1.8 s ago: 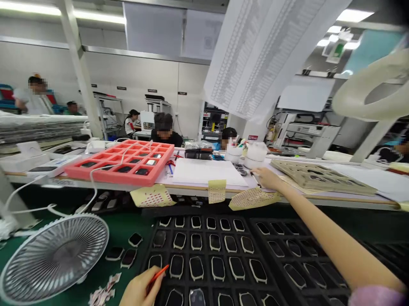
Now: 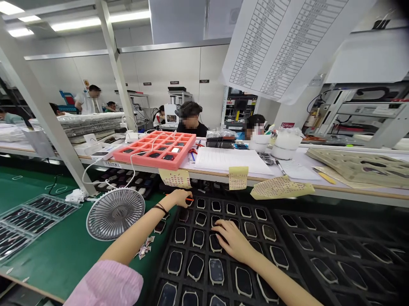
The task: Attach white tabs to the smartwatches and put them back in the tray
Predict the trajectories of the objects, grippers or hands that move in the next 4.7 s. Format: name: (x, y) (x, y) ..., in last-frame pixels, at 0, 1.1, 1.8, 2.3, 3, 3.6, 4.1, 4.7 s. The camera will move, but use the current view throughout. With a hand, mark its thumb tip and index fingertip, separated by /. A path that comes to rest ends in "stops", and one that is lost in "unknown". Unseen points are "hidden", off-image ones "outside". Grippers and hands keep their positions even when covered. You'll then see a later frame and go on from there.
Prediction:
orange stick tool: (187, 200) (212, 221) (203, 229) stops
stack of silver smartwatches: hidden hidden (201, 202) (215, 198) (226, 195) (235, 201) (234, 202) (208, 229)
left hand: (186, 207)/(191, 198) (211, 217)/(211, 219) (198, 207)/(206, 203) (214, 204)/(219, 199) (227, 201)/(229, 196) (238, 208)/(237, 204) (240, 207)/(238, 202) (205, 235)/(215, 218)
right hand: (219, 235)/(212, 231) (232, 218)/(228, 211) (216, 239)/(208, 230) (217, 237)/(209, 229) outside/(302, 269) (325, 299)/(302, 257) (311, 288)/(299, 258) (203, 224)/(200, 214)

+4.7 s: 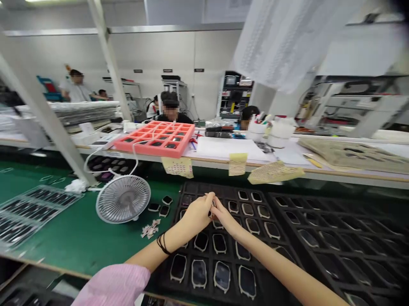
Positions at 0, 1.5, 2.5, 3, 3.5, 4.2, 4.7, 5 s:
stack of silver smartwatches: (211, 209) (191, 213) (189, 221) (187, 222) (187, 221) (191, 216) (197, 212) (196, 212)
small white tab: hidden hidden hidden hidden (150, 233) (183, 211) (191, 205) (191, 205)
left hand: (208, 214)/(217, 200) (167, 214)/(173, 212) (182, 231)/(183, 234) (181, 228)/(176, 220) (154, 232)/(152, 234) (185, 210)/(186, 210) (192, 207)/(193, 201) (191, 208)/(193, 203)
right hand: (207, 205)/(203, 197) (192, 204)/(187, 202) (187, 211)/(178, 211) (185, 213)/(177, 214) (188, 210)/(181, 205) (192, 208)/(190, 197) (197, 207)/(201, 194) (195, 210)/(201, 193)

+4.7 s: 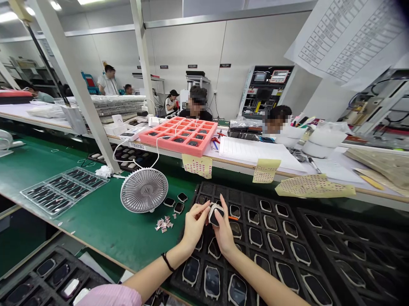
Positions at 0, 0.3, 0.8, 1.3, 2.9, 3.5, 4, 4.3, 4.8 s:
stack of silver smartwatches: (215, 214) (215, 214) (215, 215) (216, 214) (218, 216) (227, 218) (226, 219) (225, 218) (218, 217)
small white tab: (210, 206) (210, 206) (210, 207) (211, 208) (213, 205) (220, 206) (218, 206) (220, 208) hidden
left hand: (211, 208)/(212, 202) (210, 209)/(212, 204) (211, 208)/(212, 206) (205, 223)/(214, 212) (213, 206)/(214, 204) (220, 210)/(223, 208) (219, 210)/(221, 206) (221, 213)/(223, 210) (209, 228)/(217, 217)

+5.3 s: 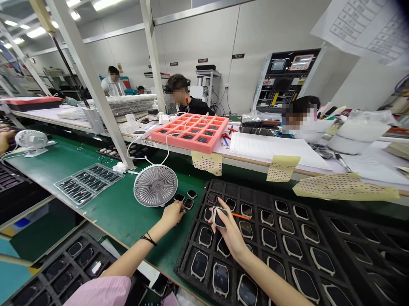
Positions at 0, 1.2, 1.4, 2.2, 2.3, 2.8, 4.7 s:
stack of silver smartwatches: (219, 217) (213, 235) (218, 235) (271, 214) (266, 213) (270, 222) (277, 220)
left hand: (183, 212)/(184, 210) (214, 230)/(213, 225) (221, 233)/(217, 220) (264, 220)/(278, 207) (268, 223)/(277, 206) (273, 234)/(283, 213) (247, 200)/(252, 193)
right hand: (219, 208)/(219, 197) (212, 217)/(206, 231) (216, 219)/(211, 231) (264, 212)/(270, 194) (268, 213)/(265, 198) (267, 220)/(261, 214) (270, 215)/(265, 210)

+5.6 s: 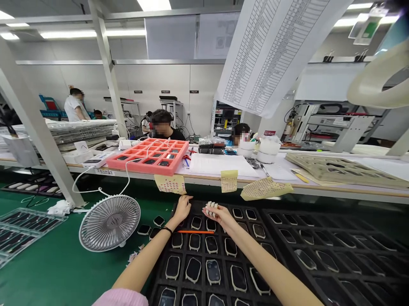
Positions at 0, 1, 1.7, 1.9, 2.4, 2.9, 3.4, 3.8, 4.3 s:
stack of silver smartwatches: (212, 210) (216, 212) (220, 206) (221, 205) hidden hidden hidden hidden hidden
stack of silver smartwatches: hidden hidden hidden hidden hidden hidden (240, 210) (252, 211) (254, 211)
left hand: (194, 201)/(193, 198) (211, 220)/(220, 204) (215, 213)/(218, 201) (213, 214)/(215, 201) (204, 211)/(210, 203) (208, 208)/(211, 202) (238, 217)/(242, 208) (252, 217)/(257, 208) (252, 216)/(258, 211)
right hand: (206, 207)/(206, 206) (212, 208)/(210, 209) (219, 199)/(217, 199) (218, 203)/(218, 199) (209, 219)/(209, 208) (215, 237)/(212, 224) (214, 243)/(209, 229) stops

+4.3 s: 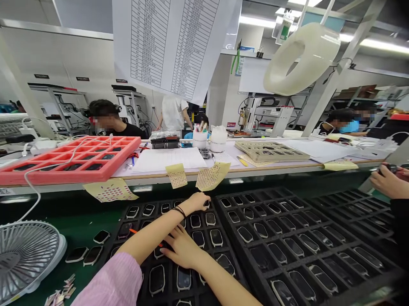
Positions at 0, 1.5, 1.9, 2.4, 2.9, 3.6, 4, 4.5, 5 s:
stack of silver smartwatches: (206, 203) (199, 220) (178, 224) (130, 244) (132, 247) (133, 251) (129, 254) (123, 249) (140, 267)
left hand: (205, 209)/(210, 203) (195, 230)/(201, 218) (177, 232)/(182, 215) (131, 236)/(134, 233) (135, 238)/(137, 236) (135, 241)/(138, 240) (134, 243)/(140, 240) (128, 248)/(132, 233) (131, 288)/(140, 245)
right hand: (161, 253)/(157, 238) (208, 207)/(206, 206) (179, 215)/(178, 210) (141, 249)/(132, 237) (143, 242)/(121, 240) (138, 246)/(131, 235) (123, 268)/(122, 239) (142, 242)/(144, 221) (131, 282)/(130, 254)

